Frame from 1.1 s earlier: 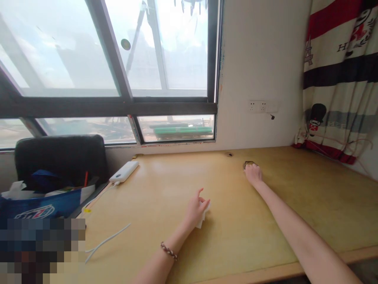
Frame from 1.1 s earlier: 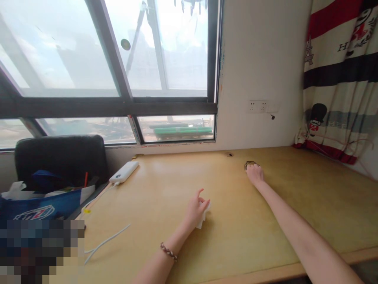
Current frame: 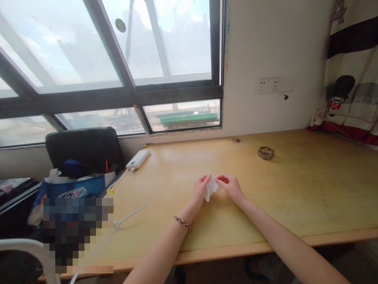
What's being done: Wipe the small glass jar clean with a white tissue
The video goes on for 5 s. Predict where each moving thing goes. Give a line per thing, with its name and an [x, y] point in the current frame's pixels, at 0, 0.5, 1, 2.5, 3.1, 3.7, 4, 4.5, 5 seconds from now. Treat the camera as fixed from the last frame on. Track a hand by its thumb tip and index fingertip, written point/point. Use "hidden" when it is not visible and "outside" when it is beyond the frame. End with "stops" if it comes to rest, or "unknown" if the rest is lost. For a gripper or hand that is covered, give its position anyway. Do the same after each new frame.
white tissue: [211, 187] [219, 177] [216, 176] [216, 171] [217, 175] [222, 176] [224, 176] [213, 173] [215, 173]
left hand: [211, 176]/[213, 180] [213, 178]/[214, 179] [208, 175]/[210, 177] [209, 176]/[201, 168] [207, 175]/[210, 177] [213, 177]/[215, 177] [222, 188]/[224, 177] [220, 184]/[224, 182] [221, 186]/[224, 188]
right hand: [217, 181]/[216, 181] [228, 172]/[228, 173] [222, 176]/[223, 166] [226, 173]/[231, 170] [229, 171]/[233, 167] [222, 177]/[222, 176] [225, 175]/[226, 179] [231, 167]/[221, 165] [230, 167]/[218, 174]

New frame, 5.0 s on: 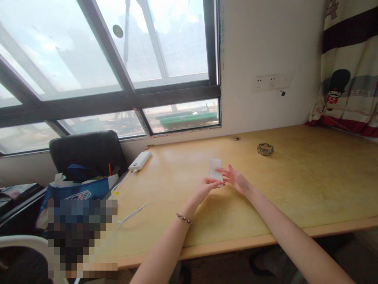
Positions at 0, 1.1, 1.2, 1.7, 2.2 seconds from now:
white tissue: [216, 170] [224, 175] [224, 174] [227, 172] [258, 168]
left hand: [222, 182]/[225, 184] [216, 181]/[219, 174] [224, 190]/[227, 181] [225, 193]/[226, 181] [224, 190]/[224, 181]
right hand: [229, 164]/[218, 171] [230, 167]/[227, 167] [229, 169]/[225, 170] [227, 182]/[224, 175] [253, 173]/[253, 176]

